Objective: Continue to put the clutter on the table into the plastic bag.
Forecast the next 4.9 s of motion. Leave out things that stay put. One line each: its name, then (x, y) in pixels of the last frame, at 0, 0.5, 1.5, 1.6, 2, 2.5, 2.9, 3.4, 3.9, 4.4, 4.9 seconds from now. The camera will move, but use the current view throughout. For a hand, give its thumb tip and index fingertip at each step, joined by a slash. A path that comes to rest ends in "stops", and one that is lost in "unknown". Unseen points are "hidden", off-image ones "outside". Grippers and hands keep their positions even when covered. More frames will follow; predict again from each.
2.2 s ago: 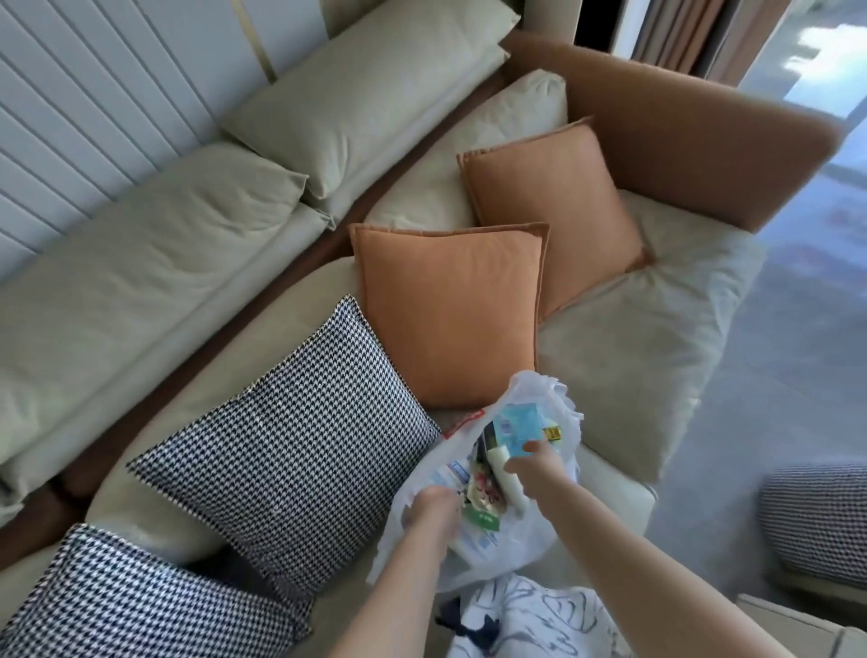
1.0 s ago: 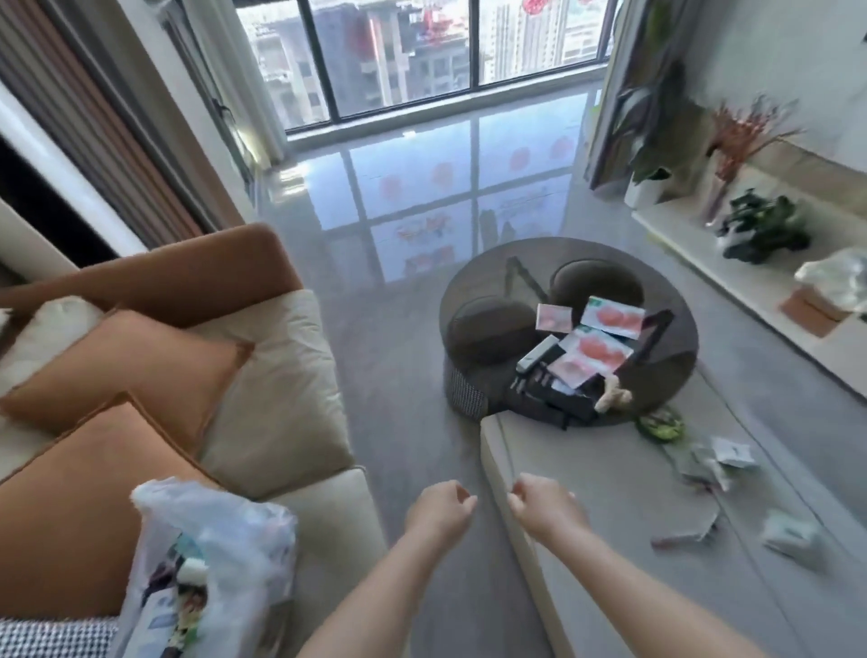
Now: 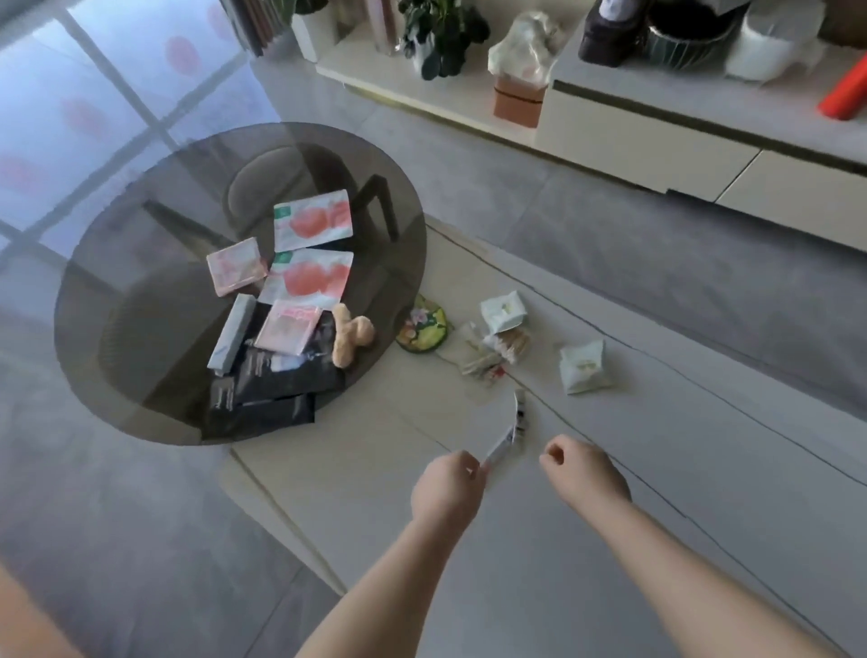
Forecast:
slim white and purple packet: (499, 449) (503, 440) (483, 367) (485, 375) (474, 416) (405, 465) outside hidden hidden hidden outside
small narrow packet with dark markings: (519, 414) (519, 410) (561, 365) (554, 370) (556, 413) (512, 446) (290, 602) outside hidden hidden hidden
small clear packet with red label: (494, 374) (494, 374) (498, 375) (500, 381) (473, 414) (412, 491) outside hidden hidden hidden hidden
white soft pack with gold logo: (584, 366) (584, 366) (564, 385) (550, 394) (544, 440) (481, 492) outside hidden hidden hidden outside
left hand: (481, 461)/(479, 470) (496, 448)/(489, 439) (486, 381)/(470, 382) (488, 390)/(471, 392) (480, 432)/(476, 440) (426, 494)/(427, 492) outside unknown
right hand: (549, 451)/(547, 459) (516, 414)/(529, 407) (560, 372)/(567, 359) (549, 387)/(558, 367) (534, 436)/(559, 428) (480, 477)/(490, 470) outside/(258, 645) outside unknown

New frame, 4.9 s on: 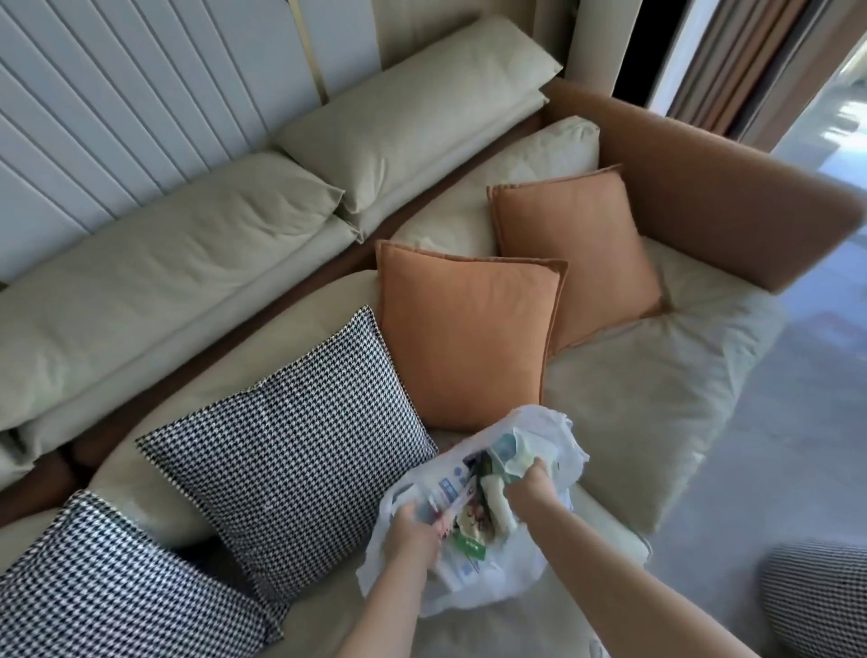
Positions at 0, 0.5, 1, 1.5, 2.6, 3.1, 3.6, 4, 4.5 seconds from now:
white soft pack with gold logo: (528, 456) (530, 496) hidden hidden hidden hidden hidden hidden hidden
left hand: (425, 520)/(421, 506) (481, 568)/(487, 548) outside outside outside outside outside outside outside
right hand: (510, 477)/(539, 453) (549, 566)/(545, 543) outside outside outside outside outside outside outside

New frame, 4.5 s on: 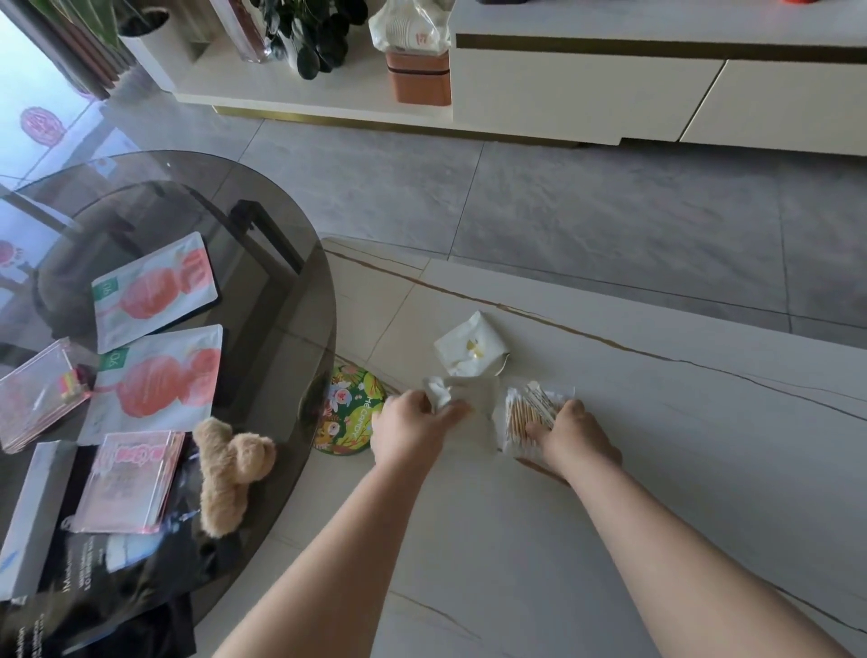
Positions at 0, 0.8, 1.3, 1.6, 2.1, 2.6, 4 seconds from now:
thin clear packet of sticks: (540, 403) (542, 407) (536, 404) (533, 477) outside hidden hidden
bag of cotton swabs: (523, 422) (526, 425) (527, 425) (506, 515) hidden hidden hidden
flat translucent pouch with gold logo: (463, 411) (489, 364) (463, 443) (431, 543) hidden hidden hidden
white soft pack with gold logo: (470, 346) (503, 340) (473, 411) (419, 506) outside hidden hidden
left hand: (464, 398)/(439, 419) (505, 340)/(464, 337) (478, 424)/(452, 417) (441, 523)/(421, 517) outside unknown
right hand: (531, 417)/(563, 414) (527, 419)/(560, 408) (528, 421)/(563, 408) (505, 519)/(523, 497) outside unknown

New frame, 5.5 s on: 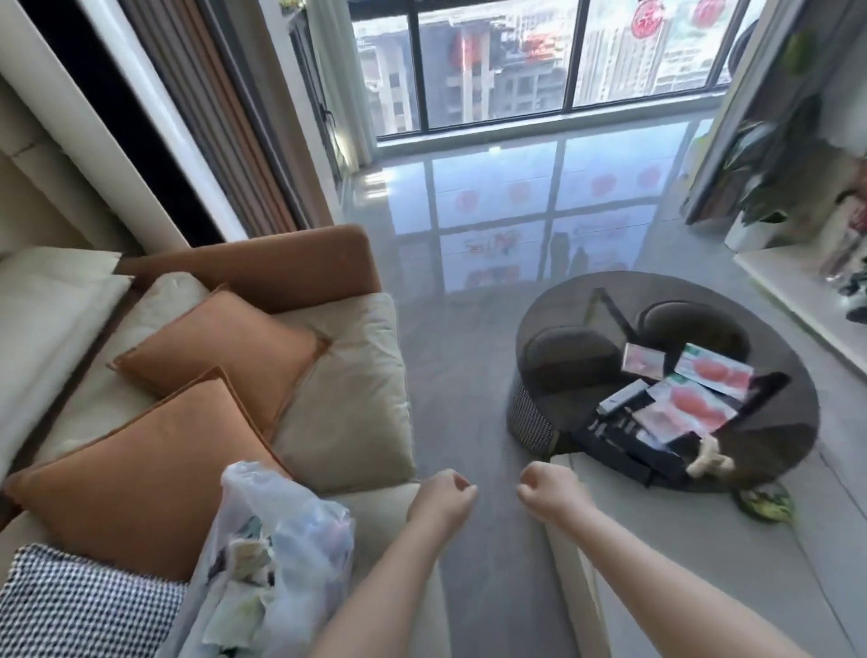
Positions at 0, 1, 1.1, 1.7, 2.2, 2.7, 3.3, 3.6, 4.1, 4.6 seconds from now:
small tan plush toy: (710, 457) (710, 457) (710, 457) (714, 456) (716, 471) (719, 472) (722, 485) (715, 467) (589, 447) (402, 521)
round green floral tin: (764, 501) (764, 501) (764, 501) (764, 501) (762, 497) (769, 525) (782, 520) (776, 488) (634, 452) (469, 503)
left hand: (475, 486)/(471, 489) (717, 450)/(718, 456) (717, 444)/(717, 451) (726, 468)/(724, 446) (716, 475)/(728, 465) (718, 477)/(735, 459) (740, 479)/(721, 477) (736, 455)/(707, 457) (591, 423)/(590, 437) (388, 514)/(400, 519)
right hand: (523, 483)/(521, 483) (786, 479)/(783, 483) (781, 477)/(781, 482) (759, 490)/(775, 500) (762, 498)/(802, 509) (764, 521)/(790, 550) (783, 519)/(809, 530) (779, 487)/(799, 487) (635, 449)/(643, 441) (465, 500)/(480, 481)

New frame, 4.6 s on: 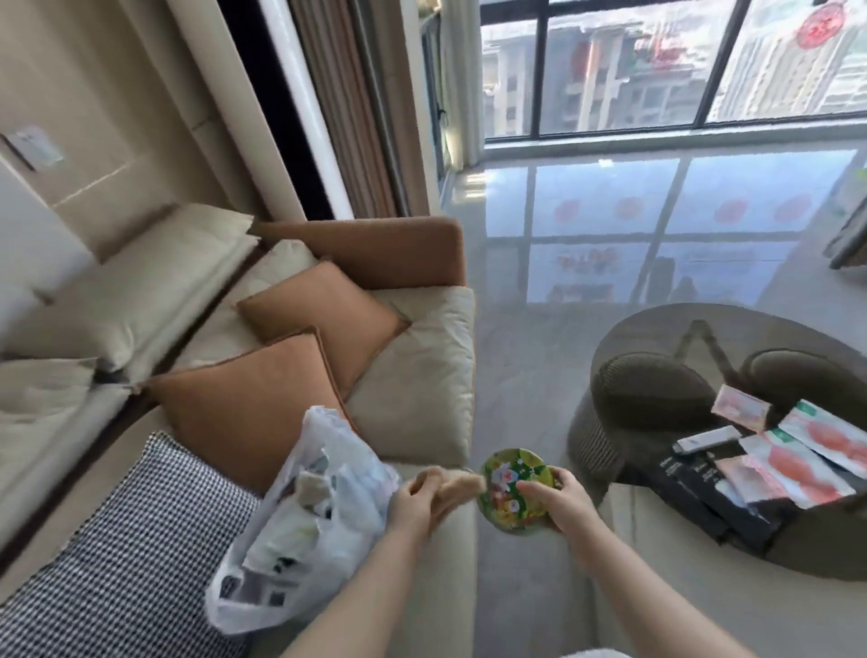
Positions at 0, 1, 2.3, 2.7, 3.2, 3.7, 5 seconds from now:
small tan plush toy: (450, 488) (268, 525) (295, 532) stops
round green floral tin: (516, 488) (294, 481) hidden (347, 505) stops
long slim white box: (707, 440) (707, 440) (707, 440) (707, 440) (707, 440) (707, 440) (707, 419)
left hand: (439, 476)/(449, 483) (252, 537)/(249, 533) (357, 485)/(356, 483) (489, 450)/(485, 451) (635, 430)/(625, 432) (698, 435)/(690, 440) (699, 424)/(695, 419)
right hand: (513, 485)/(530, 473) (287, 467)/(294, 453) (402, 475)/(409, 461) (519, 457)/(526, 454) (684, 445)/(680, 448) (787, 462)/(782, 469) (735, 459)/(776, 465)

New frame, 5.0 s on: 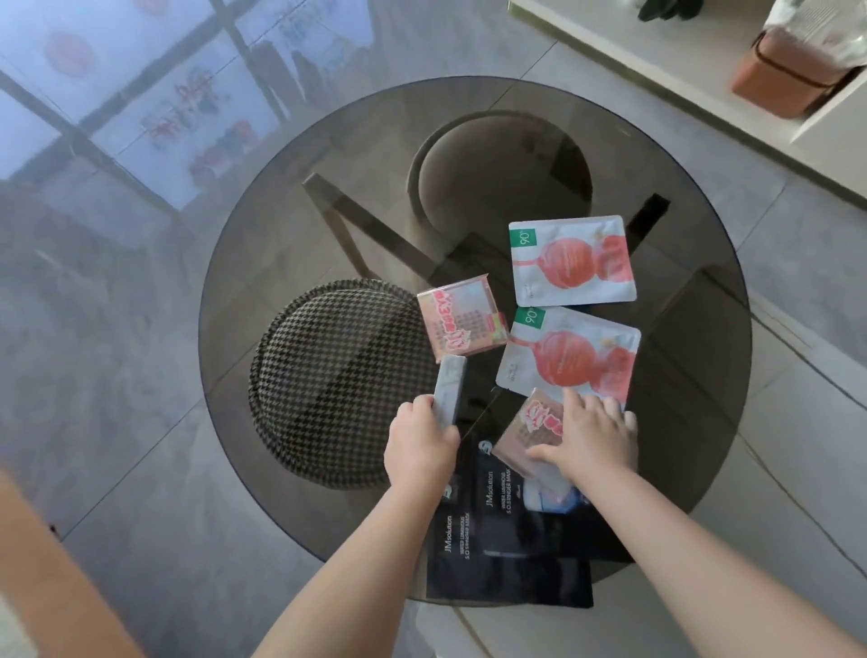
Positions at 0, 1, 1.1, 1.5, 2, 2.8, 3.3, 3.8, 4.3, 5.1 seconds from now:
long slim white box: (448, 393) (414, 376) (414, 376) (384, 467) outside hidden hidden hidden hidden hidden
clear pink square case: (538, 441) (461, 338) (464, 340) (476, 424) outside hidden hidden hidden hidden hidden
clear pink square case: (461, 317) (468, 315) (473, 317) (467, 411) outside hidden hidden hidden hidden hidden
left hand: (447, 422)/(434, 404) (428, 385)/(399, 372) (427, 386)/(399, 372) (391, 470)/(377, 455) outside unknown
right hand: (523, 438)/(565, 386) (455, 335)/(491, 329) (458, 337)/(485, 331) (481, 424)/(482, 402) outside unknown

